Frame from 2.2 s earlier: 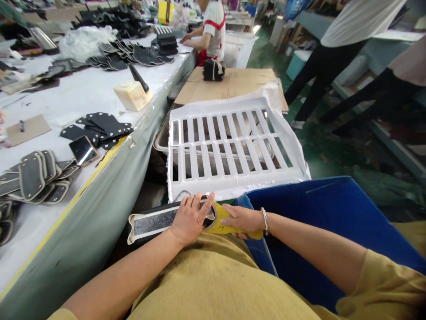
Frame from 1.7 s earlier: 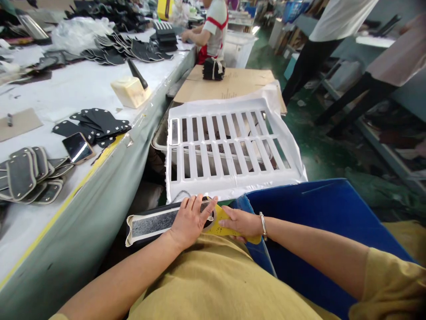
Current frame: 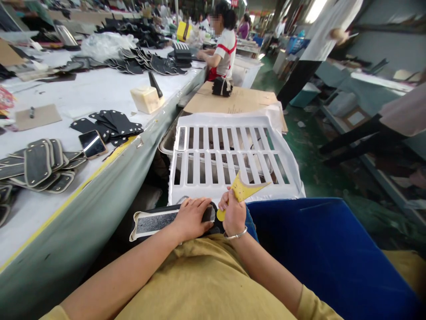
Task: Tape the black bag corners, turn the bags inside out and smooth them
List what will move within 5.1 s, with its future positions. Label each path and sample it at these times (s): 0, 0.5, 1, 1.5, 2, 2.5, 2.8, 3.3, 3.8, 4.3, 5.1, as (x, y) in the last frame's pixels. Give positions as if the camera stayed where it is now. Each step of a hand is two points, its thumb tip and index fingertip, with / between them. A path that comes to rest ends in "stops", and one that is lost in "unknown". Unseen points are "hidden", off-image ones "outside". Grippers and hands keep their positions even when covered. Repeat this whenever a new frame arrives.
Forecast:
black bag: (174, 220) (180, 220) (171, 221) (173, 222) (172, 222) (171, 219) (170, 217) (169, 215) (166, 221) (164, 226) (169, 217)
yellow forked scraper: (238, 193) (219, 196) (189, 205) (150, 204) (144, 204) (146, 204) (150, 207) (157, 212) (175, 208) (179, 250) (147, 256)
left hand: (211, 223)/(211, 201) (192, 234)/(188, 202) (115, 216)/(143, 209) (111, 220)/(143, 210) (114, 218)/(141, 212) unknown
right hand: (231, 188)/(228, 190) (214, 191)/(209, 199) (181, 195)/(188, 197) (127, 203)/(145, 200) (118, 209)/(137, 204) (121, 210)/(138, 204) (127, 209)/(143, 206) (139, 207)/(149, 208) (158, 200)/(172, 200) (165, 244)/(172, 240) (137, 244)/(143, 247)

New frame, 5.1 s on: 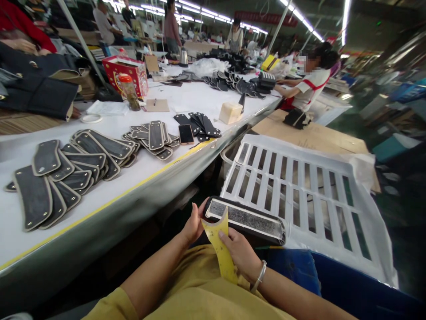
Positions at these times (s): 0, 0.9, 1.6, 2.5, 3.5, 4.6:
yellow forked scraper: (222, 246) (206, 237) (215, 239) (250, 232) (244, 198) (282, 181)
left hand: (194, 202)/(210, 197) (200, 201)/(212, 199) (214, 204)/(215, 201) (209, 213)/(211, 201) (209, 220)/(206, 203) (207, 208)/(209, 200)
right hand: (218, 232)/(216, 236) (207, 229)/(203, 235) (212, 230)/(210, 233) (247, 220)/(244, 224) (232, 193)/(230, 193) (264, 185)/(265, 182)

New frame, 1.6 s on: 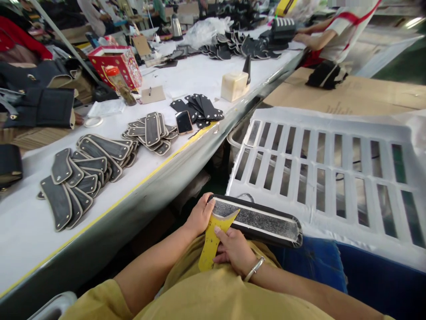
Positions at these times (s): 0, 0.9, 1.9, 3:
black bag: (256, 223) (242, 225) (246, 228) (251, 223)
yellow forked scraper: (214, 237) (251, 232) (242, 194) (293, 168)
left hand: (213, 199)/(215, 195) (208, 210)/(210, 196) (208, 217)/(207, 197) (205, 205)/(209, 195)
right hand: (212, 227)/(211, 228) (246, 220)/(244, 221) (226, 189)/(226, 189) (267, 176)/(269, 171)

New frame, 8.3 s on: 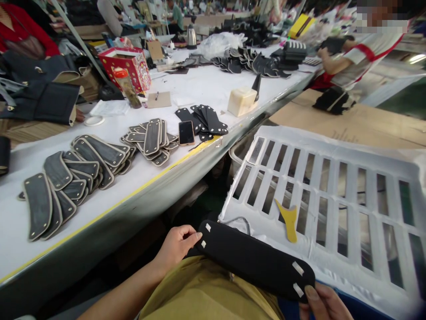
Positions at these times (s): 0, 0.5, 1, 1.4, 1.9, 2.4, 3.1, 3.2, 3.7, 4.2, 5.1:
black bag: (243, 275) (237, 274) (235, 276) (243, 234) (248, 235) (253, 235) (251, 235) (253, 234) (256, 237) (268, 245) (257, 238)
black studded base panel: (255, 259) (246, 256) (239, 258) (245, 258) (259, 258) (264, 257) (263, 258) (263, 259) (269, 262) (249, 260) (271, 269)

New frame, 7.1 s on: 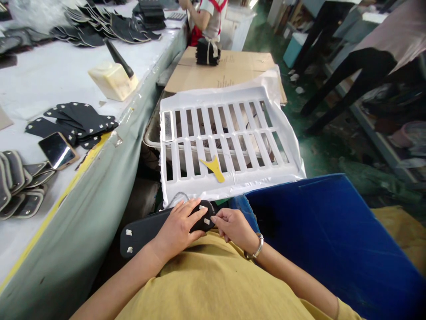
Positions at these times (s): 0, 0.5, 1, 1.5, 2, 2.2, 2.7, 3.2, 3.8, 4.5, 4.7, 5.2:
black bag: (183, 218) (179, 213) (182, 215) (183, 224) (187, 223) (185, 223) (187, 221) (170, 231) (156, 239) (143, 245) (141, 242) (140, 242)
black studded base panel: (166, 229) (167, 227) (168, 228) (169, 228) (169, 228) (168, 229) (169, 226) (167, 226) (163, 228) (156, 233) stops
left hand: (200, 230)/(207, 210) (201, 227)/(208, 210) (203, 227)/(207, 210) (186, 236)/(195, 210) (183, 238)/(186, 217) (183, 237)/(186, 217) (182, 236)/(186, 217) (156, 249)/(158, 219) (138, 257)/(139, 225) (108, 247)/(112, 258) (111, 245)/(113, 256) (114, 243)/(111, 248)
right hand: (212, 217)/(217, 226) (212, 214)/(217, 224) (212, 215)/(217, 215) (211, 218)/(204, 208) (205, 226)/(198, 209) (203, 231)/(197, 206) (197, 231)/(192, 210) (187, 236)/(182, 214) (162, 251)/(148, 233) (145, 266)/(130, 241) (142, 266)/(128, 242) (140, 265)/(127, 243)

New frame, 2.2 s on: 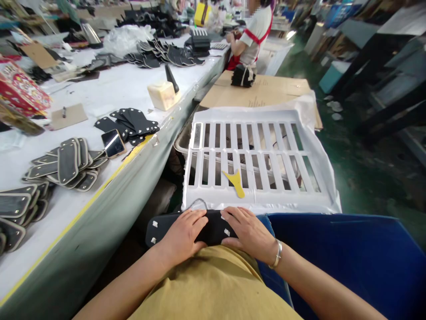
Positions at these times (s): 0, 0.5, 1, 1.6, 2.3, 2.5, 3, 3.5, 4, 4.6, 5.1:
black bag: (208, 228) (209, 226) (192, 232) (179, 236) (168, 238) (167, 235) (165, 234) (162, 239) (162, 240) (167, 233) (166, 231)
black studded base panel: (192, 229) (192, 227) (190, 227) (188, 228) (181, 230) (180, 228) (179, 230) (174, 232) (174, 232) (176, 229) (178, 228)
left hand: (203, 241)/(209, 222) (203, 240)/(209, 222) (177, 245)/(184, 218) (162, 249)/(167, 219) (139, 232)/(139, 243) (141, 231)/(140, 241) (143, 230)/(139, 234) (142, 222)/(152, 217) (142, 235)/(149, 218) (146, 221)/(151, 218) (143, 223)/(152, 217)
right hand: (224, 240)/(221, 214) (218, 239)/(215, 217) (207, 241)/(205, 218) (183, 249)/(173, 229) (166, 259)/(157, 232) (163, 259)/(155, 232) (161, 257)/(153, 233) (156, 259)/(149, 236) (155, 259)/(148, 237) (158, 250)/(151, 233) (158, 238)/(156, 222)

